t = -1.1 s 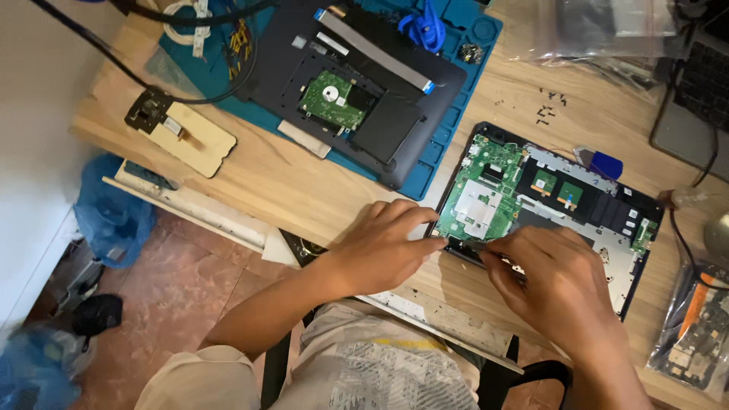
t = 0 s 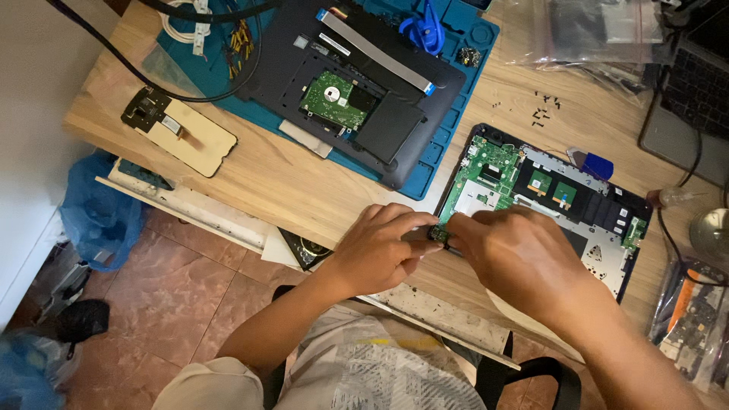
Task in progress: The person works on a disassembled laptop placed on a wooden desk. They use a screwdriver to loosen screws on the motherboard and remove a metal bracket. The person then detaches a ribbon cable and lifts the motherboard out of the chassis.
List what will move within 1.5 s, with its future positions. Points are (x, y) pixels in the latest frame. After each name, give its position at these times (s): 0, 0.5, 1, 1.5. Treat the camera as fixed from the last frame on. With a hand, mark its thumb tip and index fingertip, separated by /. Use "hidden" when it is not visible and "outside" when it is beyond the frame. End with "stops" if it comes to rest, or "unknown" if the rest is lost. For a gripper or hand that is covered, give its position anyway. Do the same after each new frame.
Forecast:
left hand: (414, 256)/(443, 247) (417, 248)/(433, 242) (418, 247)/(434, 231) (421, 249)/(434, 235)
right hand: (458, 240)/(472, 239) (454, 241)/(476, 241) (462, 242)/(458, 231) (469, 246)/(464, 217)

